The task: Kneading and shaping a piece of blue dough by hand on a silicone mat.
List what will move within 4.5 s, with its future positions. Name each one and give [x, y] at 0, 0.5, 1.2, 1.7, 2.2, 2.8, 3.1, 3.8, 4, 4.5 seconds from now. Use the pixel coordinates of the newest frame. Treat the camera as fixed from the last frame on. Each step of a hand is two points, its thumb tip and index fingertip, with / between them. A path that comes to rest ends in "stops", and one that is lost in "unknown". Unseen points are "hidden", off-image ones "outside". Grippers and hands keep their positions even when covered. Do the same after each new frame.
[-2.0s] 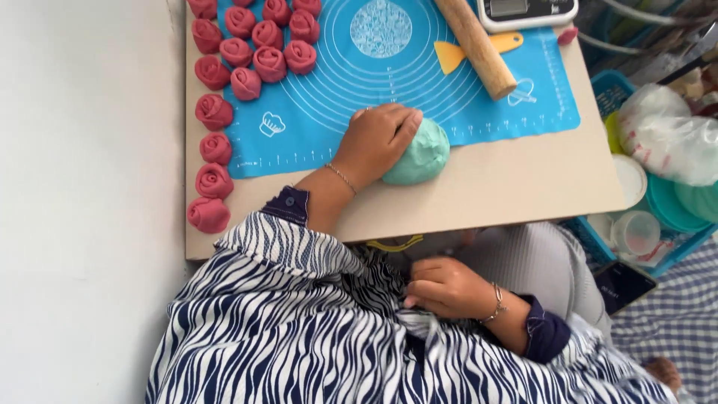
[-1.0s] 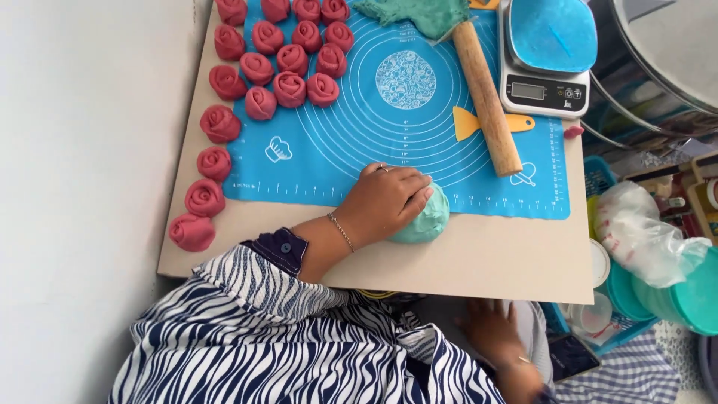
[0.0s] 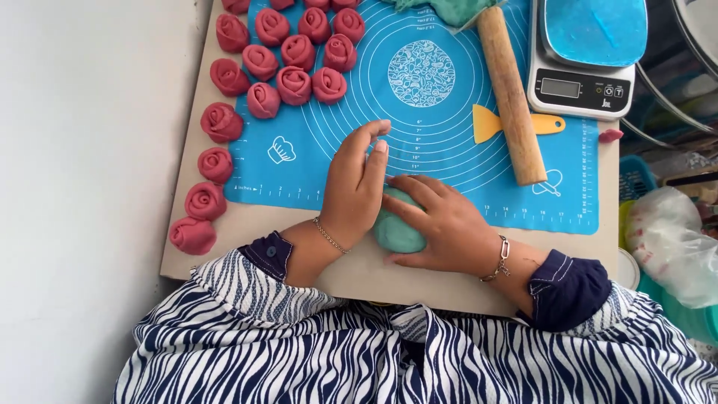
turquoise dough ball: [404, 220] [438, 224] [412, 167] [422, 179] [431, 172] [431, 166] [432, 176] [436, 187] [432, 180] [419, 186]
left hand: [378, 145]/[389, 120] [414, 175]/[431, 174] [422, 159]/[430, 110] [441, 160]/[457, 132] [435, 155]/[444, 121] [444, 211]/[424, 113] [430, 224]/[438, 127] [417, 225]/[444, 151] [445, 245]/[442, 126] [431, 174]/[401, 115]
right hand: [385, 259]/[377, 194] [436, 248]/[432, 207] [437, 178]/[416, 131] [431, 172]/[430, 103] [451, 136]/[435, 93] [466, 164]/[460, 105] [448, 145]/[433, 113] [454, 155]/[441, 146] [459, 143]/[448, 117] [411, 188]/[409, 143]

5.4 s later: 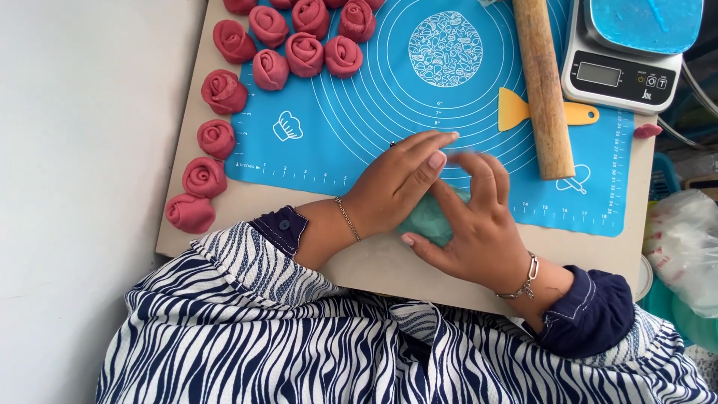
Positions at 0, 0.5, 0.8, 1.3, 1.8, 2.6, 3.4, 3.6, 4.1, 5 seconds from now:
turquoise dough ball: [432, 215] [416, 226] [415, 223] [440, 251] [425, 250] [425, 281] [429, 328] [446, 333] [457, 225] [438, 243]
left hand: [436, 157]/[458, 138] [428, 147]/[448, 129] [427, 150]/[452, 140] [454, 217]/[473, 184] [438, 220]/[435, 200] [436, 255]/[431, 206] [413, 334]/[432, 315] [431, 339]/[459, 308] [453, 236]/[450, 185] [436, 240]/[445, 204]
right hand: [400, 233]/[426, 176] [394, 246]/[397, 200] [397, 236]/[402, 196] [498, 229]/[495, 153] [440, 229]/[440, 192] [436, 269]/[450, 221] [420, 351]/[429, 320] [438, 350]/[455, 308] [552, 225]/[541, 187] [446, 239]/[447, 206]

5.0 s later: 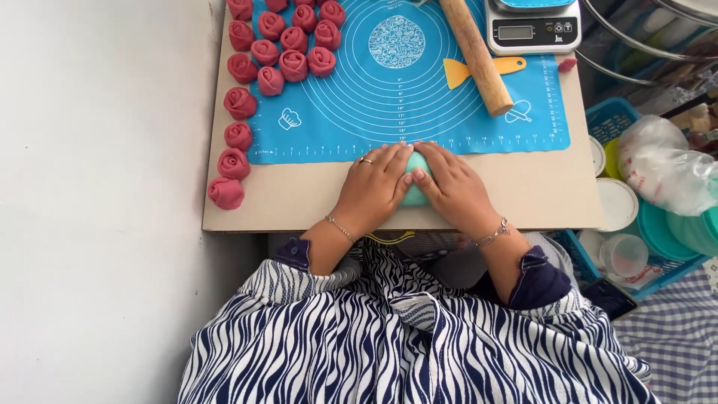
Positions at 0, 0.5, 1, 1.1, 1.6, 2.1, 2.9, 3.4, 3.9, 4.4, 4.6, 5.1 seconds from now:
turquoise dough ball: [414, 178] [408, 203] [419, 208] [422, 208] [416, 217] [418, 247] [418, 151] [409, 162] [410, 190] [420, 197] [419, 204] [415, 220]
left hand: [411, 176]/[413, 145] [411, 226]/[419, 194] [422, 252]/[388, 173] [423, 250]/[383, 160] [419, 250]/[417, 184] [410, 266]/[421, 220] [406, 148]/[412, 140] [411, 167]/[407, 129] [405, 212]/[411, 174] [409, 168]/[398, 131] [419, 176]/[414, 145] [427, 253]/[422, 192]
right hand: [416, 169]/[417, 147] [424, 227]/[428, 188] [440, 227]/[453, 193] [450, 221]/[457, 183] [419, 234]/[424, 185] [418, 265]/[423, 220] [444, 107]/[437, 82] [409, 148]/[411, 125] [412, 204]/[413, 165] [446, 166]/[439, 128] [424, 169]/[415, 142] [410, 231]/[421, 195]

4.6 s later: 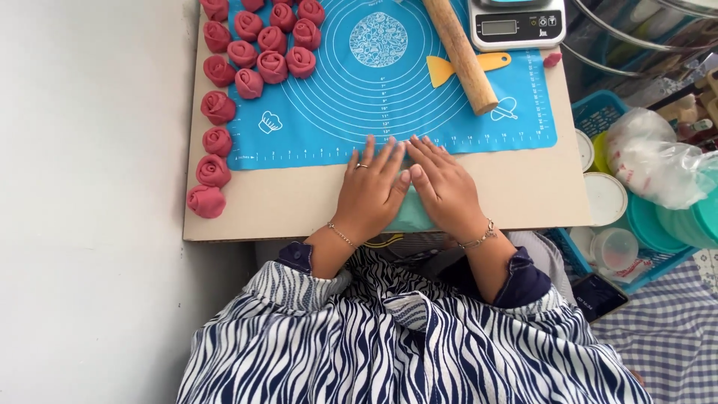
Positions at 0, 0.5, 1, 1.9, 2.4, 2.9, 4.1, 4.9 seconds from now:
turquoise dough ball: [409, 204] [406, 221] [409, 245] [396, 117] [393, 144] [400, 196] [392, 232] [382, 117]
left hand: [409, 177]/[403, 145] [420, 253]/[412, 192] [406, 259]/[419, 228] [395, 80]/[386, 67] [392, 135]/[395, 109] [379, 225]/[398, 194] [393, 243]/[405, 224] [372, 125]/[363, 91]
right hand: [413, 170]/[404, 143] [402, 232]/[411, 196] [411, 265]/[422, 231] [397, 64]/[396, 51] [394, 128]/[395, 102] [404, 233]/[401, 190] [409, 246]/[405, 220] [389, 132]/[407, 92]

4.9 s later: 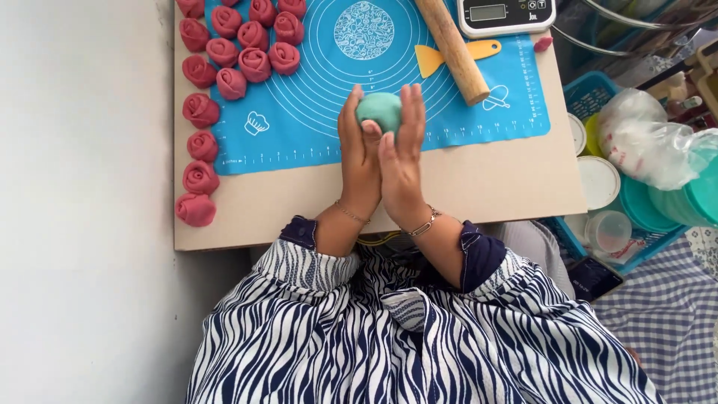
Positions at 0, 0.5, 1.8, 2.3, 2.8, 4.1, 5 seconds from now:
turquoise dough ball: [380, 116] [386, 135] [422, 153] [431, 155] [425, 152] [406, 156] [394, 169]
left hand: [370, 125]/[358, 88] [430, 174]/[374, 100] [386, 135]/[411, 111] [436, 145]/[424, 111] [422, 135]/[419, 112] [402, 169]/[389, 125] [384, 176]/[380, 143]
right hand: [389, 132]/[405, 88] [474, 146]/[410, 104] [378, 171]/[402, 123] [425, 123]/[425, 111] [425, 115]/[430, 108] [406, 143]/[407, 115] [380, 170]/[397, 120]

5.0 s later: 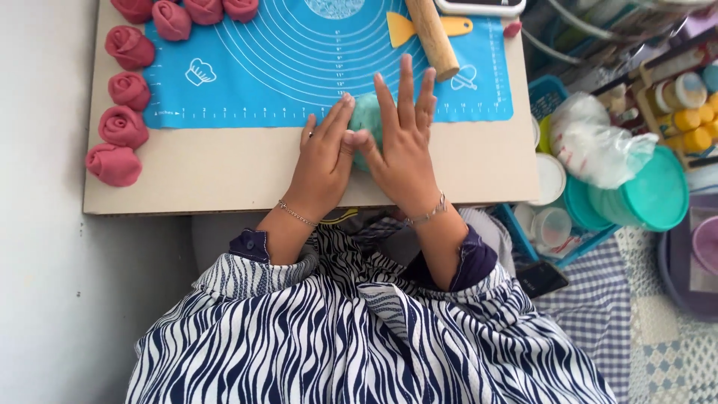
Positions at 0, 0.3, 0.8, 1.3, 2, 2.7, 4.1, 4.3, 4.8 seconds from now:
turquoise dough ball: [366, 131] [352, 141] [362, 135] [366, 138] [372, 142] [371, 150] [368, 161] [354, 169] [347, 157]
left hand: [354, 137]/[354, 101] [319, 137]/[343, 104] [370, 143]/[338, 90] [386, 110]/[360, 110] [393, 144]/[369, 106] [374, 147]/[366, 93] [382, 151]/[356, 107] [359, 165]/[341, 121] [355, 157]/[344, 121]
right hand: [350, 130]/[375, 78] [326, 185]/[357, 96] [365, 182]/[371, 99] [380, 136]/[392, 94] [394, 154]/[399, 109] [358, 184]/[387, 118] [436, 151]/[430, 117] [338, 216]/[346, 139] [352, 174]/[344, 145]

